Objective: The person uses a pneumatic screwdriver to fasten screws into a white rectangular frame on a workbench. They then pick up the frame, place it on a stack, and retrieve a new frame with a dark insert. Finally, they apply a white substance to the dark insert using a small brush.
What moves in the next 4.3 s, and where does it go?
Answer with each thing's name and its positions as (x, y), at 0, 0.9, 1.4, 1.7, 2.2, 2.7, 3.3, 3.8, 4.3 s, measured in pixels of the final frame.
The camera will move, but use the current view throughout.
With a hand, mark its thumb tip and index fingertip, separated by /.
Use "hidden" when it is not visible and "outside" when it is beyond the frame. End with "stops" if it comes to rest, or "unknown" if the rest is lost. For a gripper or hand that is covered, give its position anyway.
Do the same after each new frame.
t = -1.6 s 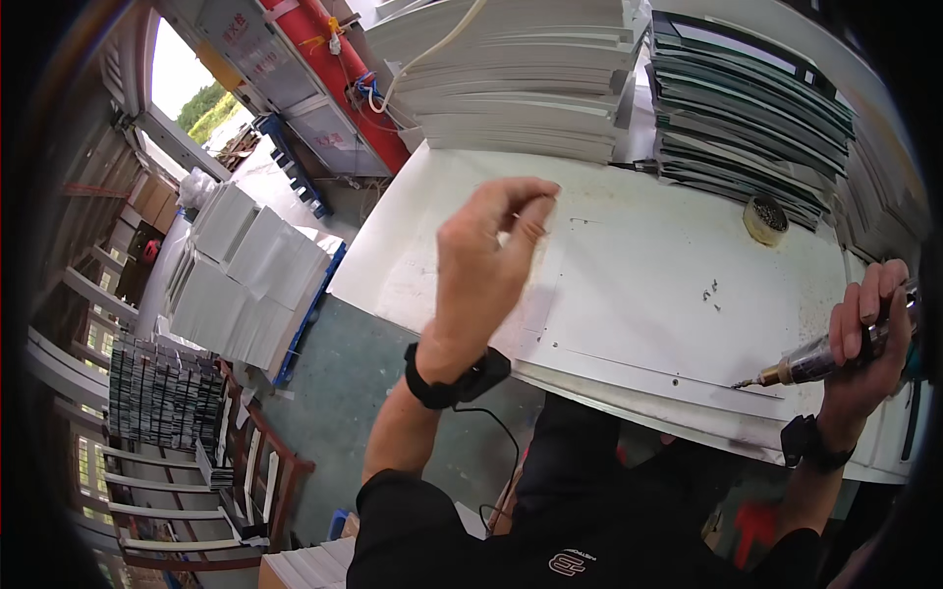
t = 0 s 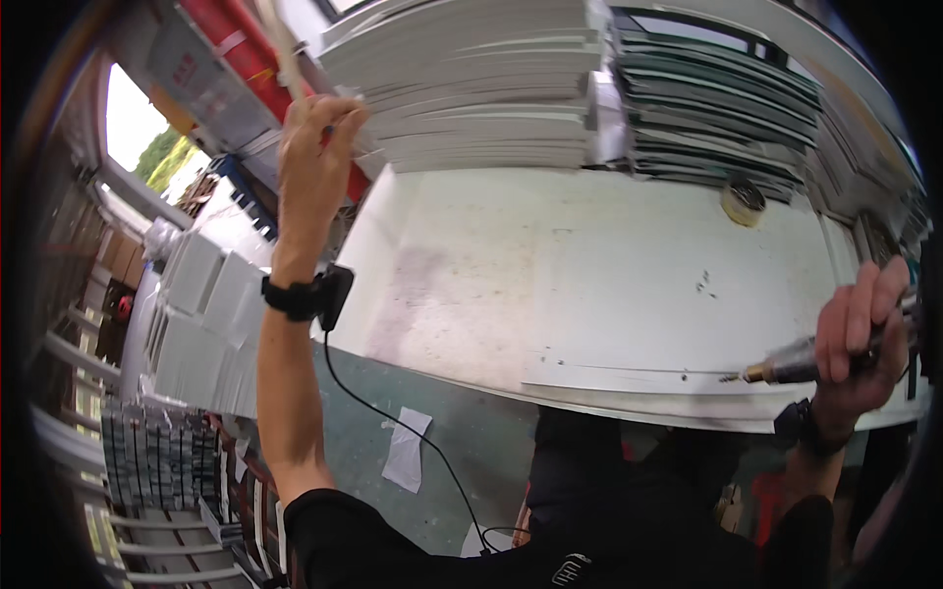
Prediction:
pneumatic screwdriver: (832, 353) (874, 297) (876, 302) (872, 303) (875, 304) (886, 313) (890, 310) (877, 313) (867, 313)
cream air hose: (292, 77) (544, 15) stops
small metal screw: hidden (695, 373) (694, 372) (696, 372) (699, 372) (718, 370) (737, 366) (737, 371) (776, 368)
left hand: (358, 117)/(353, 109) (729, 363)/(727, 351) (735, 368)/(731, 351) (735, 367)/(731, 348) (736, 367)/(733, 350) (755, 366)/(752, 348) (761, 366)/(768, 349) (754, 371)/(771, 354) (743, 400)/(766, 360)
right hand: (892, 321)/(875, 319) (905, 229)/(879, 249) (906, 247)/(877, 266) (906, 235)/(879, 261) (912, 250)/(884, 268) unknown

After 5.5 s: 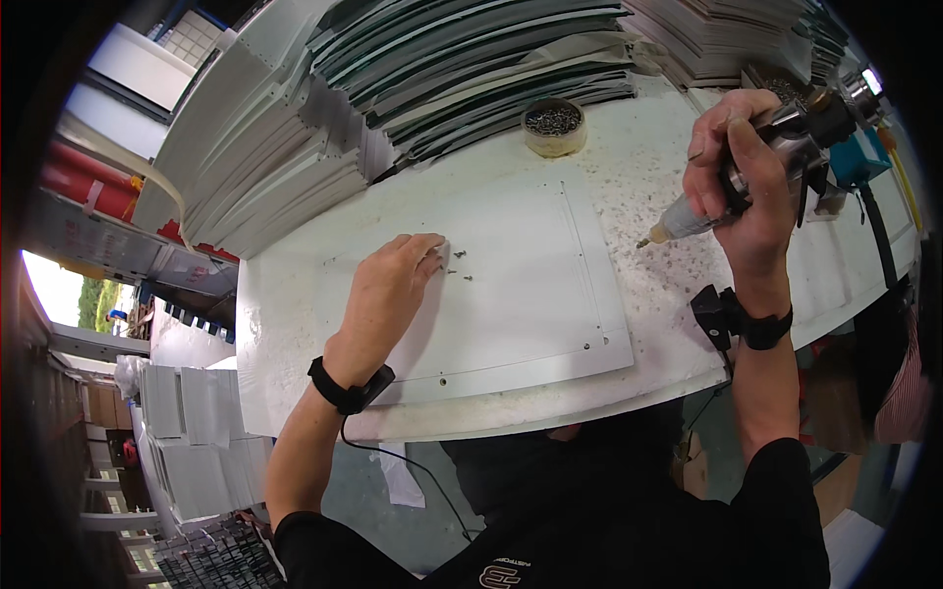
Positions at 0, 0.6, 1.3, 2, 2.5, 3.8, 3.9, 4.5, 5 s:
pneumatic screwdriver: (759, 165) (719, 190) (571, 66) (557, 81) (512, 60) (514, 66) (514, 68) (510, 77) (522, 72)
small metal screw: (443, 241) (479, 237) (522, 231) (543, 212) (550, 193) (528, 177) (529, 177) (536, 190) (536, 190)
left hand: (433, 259)/(435, 243) (455, 251)/(442, 250) (508, 232)/(502, 220) (519, 218)/(514, 206) (526, 196)/(529, 181) (529, 234)/(538, 197) (528, 234)/(536, 196) (502, 229)/(518, 199) (440, 288)/(436, 285)
right hand: (742, 119)/(719, 116) (714, 143)/(702, 147) outside outside/(541, 8) (445, 16)/(454, 44) (449, 55)/(470, 82) (446, 57)/(472, 87) (450, 66)/(458, 84) unknown

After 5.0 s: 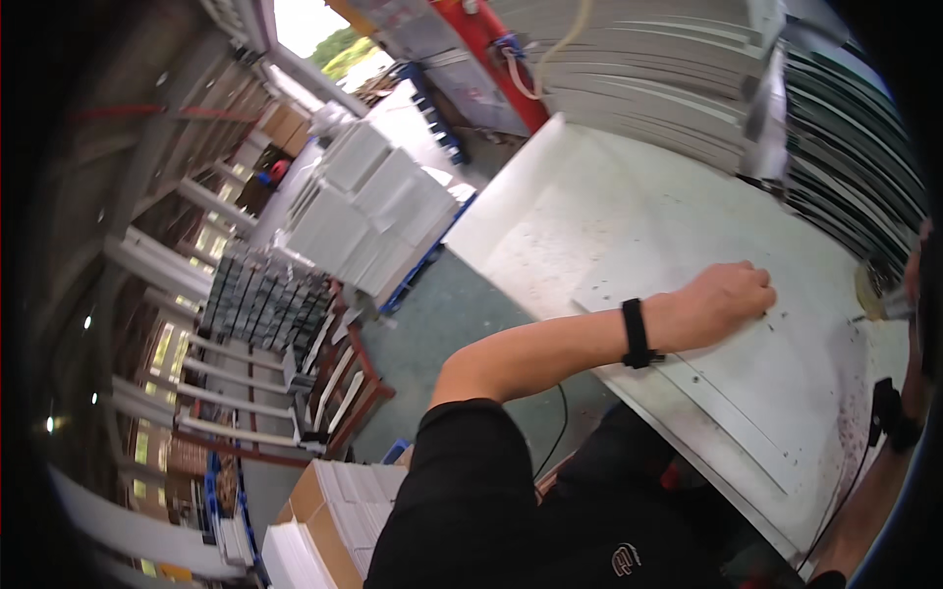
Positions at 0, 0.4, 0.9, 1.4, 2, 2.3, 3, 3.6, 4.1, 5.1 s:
small metal screw: hidden hidden hidden hidden hidden (793, 328) (783, 417) (788, 426) (788, 428) (805, 450)
left hand: (755, 312)/(753, 307) (766, 312)/(767, 307) (766, 328)/(773, 320) (760, 322)/(768, 314) (770, 329)/(777, 322) (774, 333)/(781, 323) (773, 410)/(777, 404) (777, 423)/(782, 410) (780, 426)/(786, 407) (786, 437)/(806, 432)

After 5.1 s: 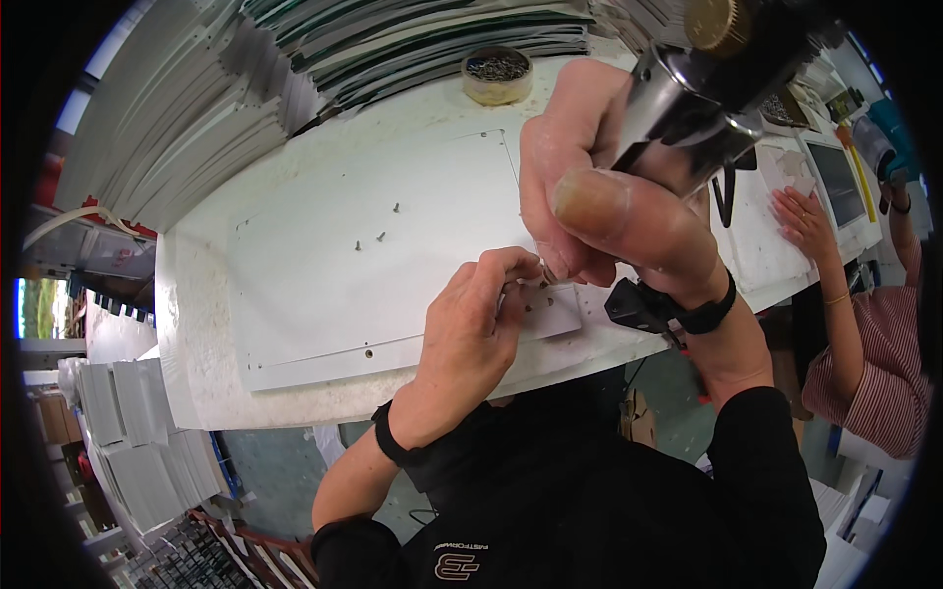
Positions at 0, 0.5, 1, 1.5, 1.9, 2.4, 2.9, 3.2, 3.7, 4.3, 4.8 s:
pneumatic screwdriver: (648, 155) (621, 128) (591, 54) (654, 37) (632, 33) (597, 24) (589, 27) (572, 30) (548, 49) (542, 47) (591, 59)
small metal screw: (396, 208) (396, 208) (390, 202) (440, 216) (489, 233) (490, 216) (496, 211) (522, 203) stops
left hand: (511, 295)/(524, 270) (499, 293)/(503, 268) (387, 209)/(383, 205) (402, 202)/(397, 193) (481, 227)/(476, 225) (480, 221)/(477, 213) (490, 219)/(482, 202) (507, 217)/(504, 201) (503, 216)/(503, 196) (490, 218)/(489, 194) (376, 243)/(372, 235)
right hand: (534, 190)/(557, 172) (541, 174)/(533, 170) outside unknown

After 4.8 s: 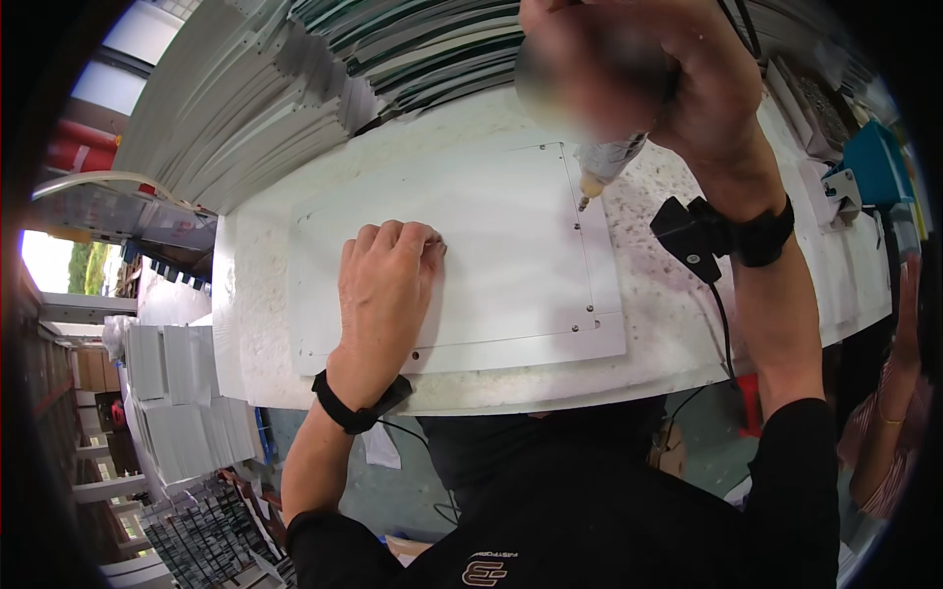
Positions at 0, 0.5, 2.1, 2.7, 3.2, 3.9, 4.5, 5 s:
pneumatic screwdriver: (626, 96) (654, 74) (637, 60) (636, 59) (588, 33) (560, 36) (532, 48) (550, 63)
small metal screw: (439, 241) (492, 222) (533, 207) (538, 209) (558, 169) (563, 154) (528, 123) (507, 141)
left hand: (431, 248)/(427, 240) (472, 236)/(471, 226) (520, 206)/(521, 202) (526, 212)/(526, 201) (547, 187)/(547, 167) (542, 168)/(547, 146) (520, 168)/(528, 139) (399, 268)/(409, 248)

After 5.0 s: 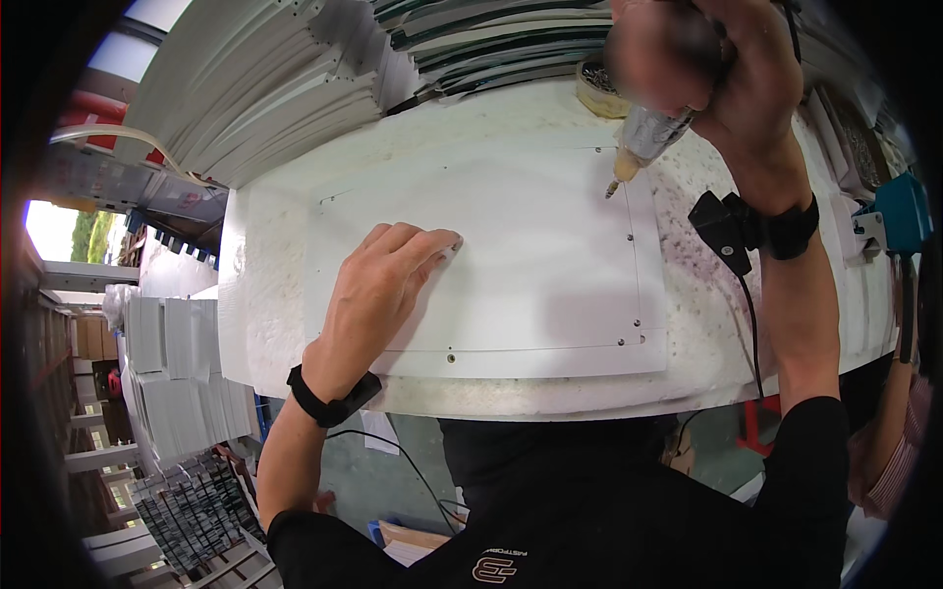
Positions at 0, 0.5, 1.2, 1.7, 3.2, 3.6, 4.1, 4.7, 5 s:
pneumatic screwdriver: (675, 85) (667, 116) (473, 268) (419, 305) (290, 380) (268, 376) outside (829, 322) (850, 197)
small metal screw: (455, 246) (456, 248) (475, 340) (485, 336) (442, 357) (434, 348) (458, 350) stops
left hand: (435, 262)/(448, 243) (445, 257)/(436, 248) (440, 363)/(425, 344) (440, 361)/(429, 346) (457, 375)/(440, 347) (440, 370)/(430, 344) (411, 363)/(416, 309) (503, 353)/(522, 333) (559, 148)/(556, 138)
right hand: outside outside outside/(374, 109) outside/(261, 178) (255, 387)/(294, 357) (229, 374)/(267, 352) unknown

